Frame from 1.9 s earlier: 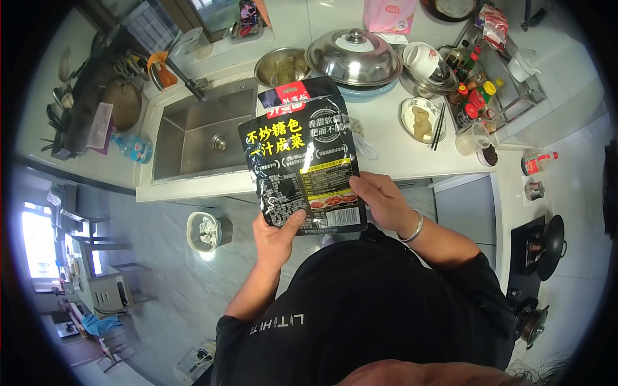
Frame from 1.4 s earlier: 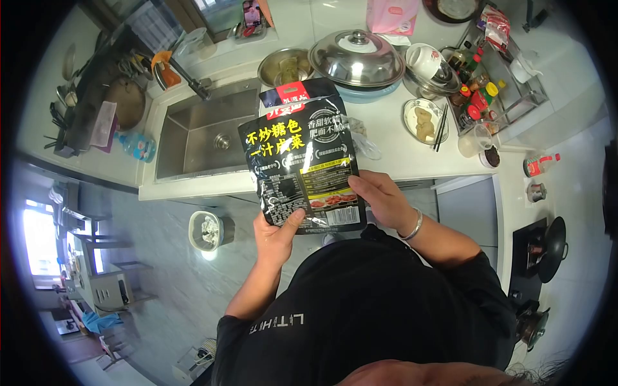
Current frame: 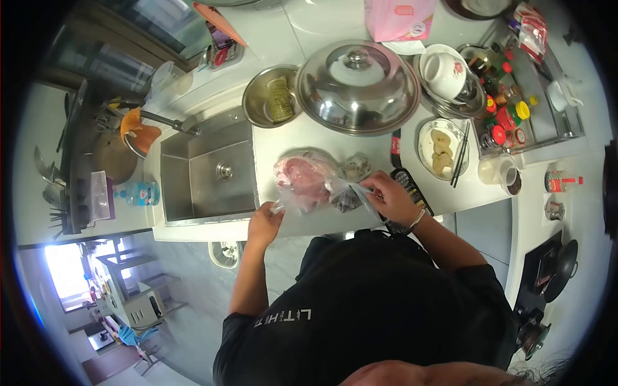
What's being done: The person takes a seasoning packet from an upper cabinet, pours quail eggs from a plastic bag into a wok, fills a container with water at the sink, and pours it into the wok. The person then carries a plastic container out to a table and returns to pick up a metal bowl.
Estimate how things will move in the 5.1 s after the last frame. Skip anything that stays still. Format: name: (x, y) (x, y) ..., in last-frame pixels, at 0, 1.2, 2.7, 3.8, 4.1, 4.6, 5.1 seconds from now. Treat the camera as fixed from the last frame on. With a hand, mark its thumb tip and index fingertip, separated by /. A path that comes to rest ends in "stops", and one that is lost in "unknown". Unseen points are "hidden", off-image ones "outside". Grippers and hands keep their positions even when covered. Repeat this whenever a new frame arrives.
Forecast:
clear plastic bag with green print: (346, 185) (318, 207) (343, 223) (351, 211) (347, 205) (349, 218) (344, 219)
bunch of speckled quail eggs: (351, 183) (316, 217) (342, 229) (351, 219) (339, 213) (347, 218) (343, 220)
left hand: (282, 213)/(273, 205) (280, 229)/(289, 223) (322, 212)/(315, 209) (314, 188)/(324, 188) (312, 206)/(325, 198) (306, 220)/(321, 203) (306, 222)/(325, 200)
right hand: (370, 196)/(367, 186) (336, 218)/(343, 213) (363, 217)/(369, 223) (398, 216)/(395, 211) (345, 223)/(342, 212) (368, 240)/(393, 229) (369, 223)/(376, 224)

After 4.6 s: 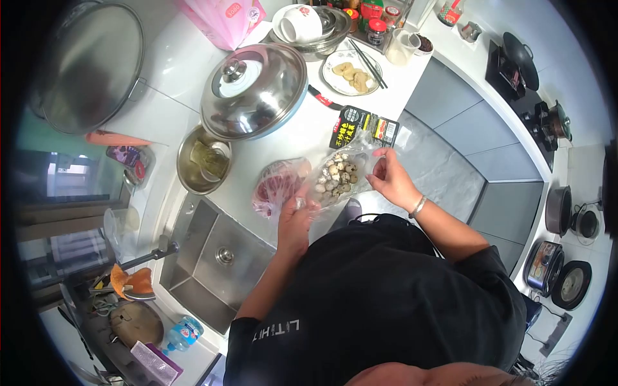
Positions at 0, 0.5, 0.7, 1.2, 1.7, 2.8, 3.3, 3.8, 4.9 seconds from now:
clear plastic bag with green print: (338, 174) (336, 180) (338, 179) (435, 152) (543, 90) (537, 69) (530, 68) stops
bunch of speckled quail eggs: (337, 178) (337, 184) (337, 187) (384, 152) (519, 95) (522, 76) (517, 77) (514, 73) (513, 71)
left hand: (311, 209)/(308, 187) (312, 211)/(308, 182) (323, 204)/(316, 172) (442, 133)/(442, 116) (553, 72)/(547, 69) (541, 56)/(537, 55) (525, 54)/(523, 56) (522, 51)/(518, 47) (524, 58)/(520, 57)
right hand: (368, 176)/(376, 151) (357, 165)/(362, 161) (352, 158)/(355, 162) (462, 103)/(460, 109) (534, 118)/(532, 112) (540, 78)/(543, 82) (538, 71)/(540, 74) (530, 60)/(530, 59) (536, 69)/(536, 69)

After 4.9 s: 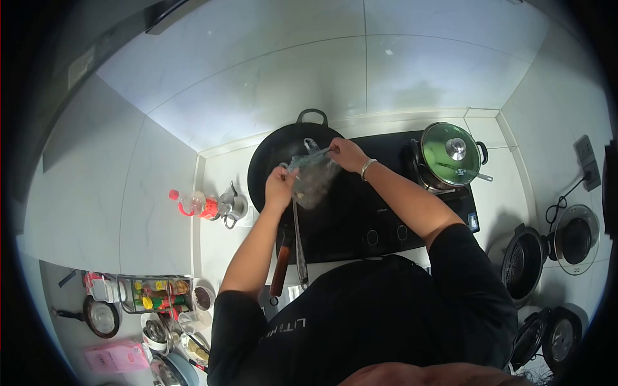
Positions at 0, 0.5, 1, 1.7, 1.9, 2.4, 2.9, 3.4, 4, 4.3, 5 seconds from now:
clear plastic bag with green print: (312, 177) (306, 172) (305, 167) (285, 134) (285, 185) (318, 252) (256, 385) outside outside outside outside
bunch of speckled quail eggs: (311, 191) (307, 189) (317, 183) (315, 178) (315, 178) (315, 178) (315, 178) (315, 178) hidden hidden hidden
left hand: (295, 171)/(289, 179) (296, 155)/(292, 162) (291, 178)/(288, 170) (271, 173)/(269, 168) (272, 187)/(299, 184) (301, 262)/(310, 255) outside outside outside outside outside
right hand: (329, 154)/(332, 151) (306, 187)/(311, 175) (315, 174)/(320, 167) (298, 138)/(305, 129) (319, 212)/(313, 204) (315, 264)/(301, 238) outside unknown

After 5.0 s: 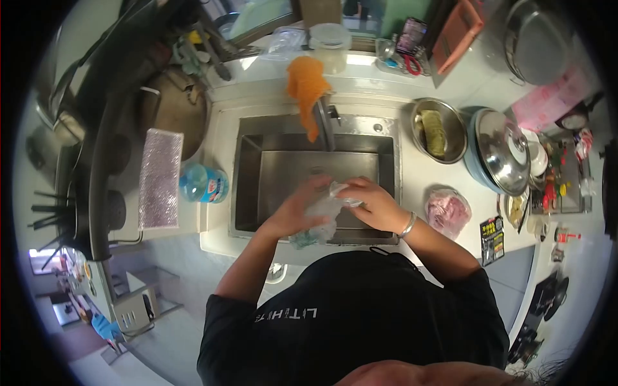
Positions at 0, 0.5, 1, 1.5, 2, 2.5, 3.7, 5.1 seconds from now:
clear plastic bag with green print: (321, 216) (263, 232) (163, 266) (173, 242) stops
round clear plastic container: (329, 48) (329, 48) (329, 48) (329, 48) (325, 42) (356, 75) (328, 195) (331, 176)
round clear plastic lid: (329, 36) (329, 36) (329, 36) (329, 36) (324, 34) (359, 64) (348, 61) (348, 61)
left hand: (328, 217)/(329, 185) (203, 232)/(208, 229) (117, 240)/(115, 242) (108, 237)/(104, 236) (119, 235)/(107, 244) (278, 213)/(264, 198) (342, 214)/(317, 182) (348, 202)/(319, 166)
right hand: (349, 205)/(338, 194) (325, 227)/(311, 230) (322, 207)/(308, 200) (349, 117)/(345, 108) (321, 51)/(329, 17) (357, 82)/(363, 46) (338, 63)/(332, 75) (349, 132)/(346, 120)

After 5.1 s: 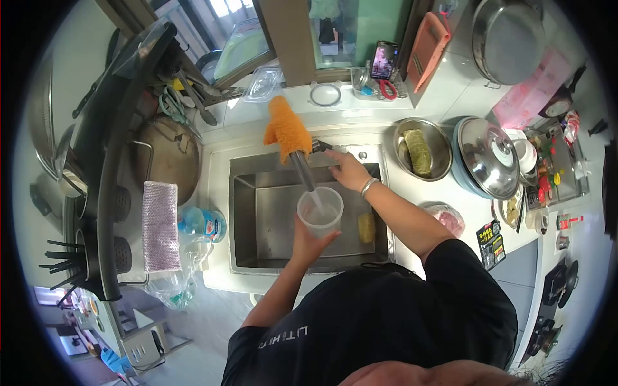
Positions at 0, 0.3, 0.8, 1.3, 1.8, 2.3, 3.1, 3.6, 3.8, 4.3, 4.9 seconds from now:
yellow sponge: (366, 228) (366, 228) (366, 228) (366, 228) (366, 228) (366, 228) (366, 228) (366, 228) (356, 214) (340, 194) (315, 165)
right hand: (332, 166)/(328, 155) (350, 191)/(348, 187) (370, 238)/(372, 237) (368, 254)/(376, 253) (366, 250)/(365, 248) (369, 251)/(370, 249) (363, 232)/(363, 231) (356, 233)/(359, 219) (352, 224)/(350, 214) (353, 209)/(349, 201) (333, 178)/(330, 173)

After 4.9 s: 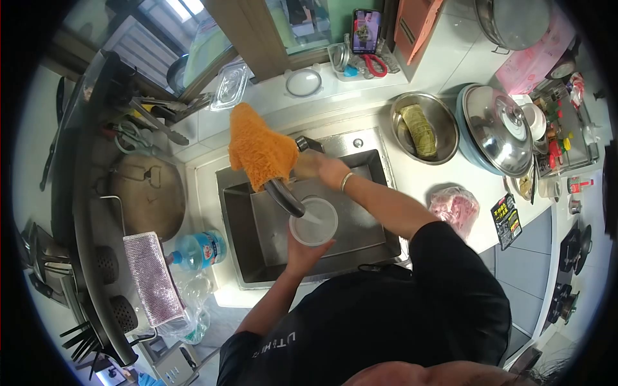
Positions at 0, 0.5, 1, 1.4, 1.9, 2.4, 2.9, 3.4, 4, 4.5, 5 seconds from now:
round clear plastic container: (313, 222) (317, 217) (314, 222) (314, 222) (317, 222) (313, 217) (318, 215) (310, 230) (285, 258) (288, 267) (342, 277)
yellow sponge: (306, 165) (344, 135) (318, 145) (342, 210) (315, 159) (347, 196) (347, 131) (370, 199) stops
left hand: (333, 243)/(304, 213) (334, 238)/(308, 211) (332, 243)/(303, 214) (333, 242)/(303, 214) (334, 242)/(307, 214) (333, 237)/(305, 212) (335, 235)/(309, 208) (324, 248)/(301, 219) (308, 271)/(280, 250) (312, 283)/(278, 260) (357, 293)/(331, 268)
right hand: (329, 176)/(325, 169) (358, 149)/(347, 130) (325, 160)/(327, 155) (340, 202)/(336, 202) (318, 156)/(316, 150) (355, 191)/(348, 186) (348, 139)/(343, 122) (319, 198)/(313, 199) (318, 231)/(322, 244) (345, 261)/(354, 250) (373, 277)/(367, 248)

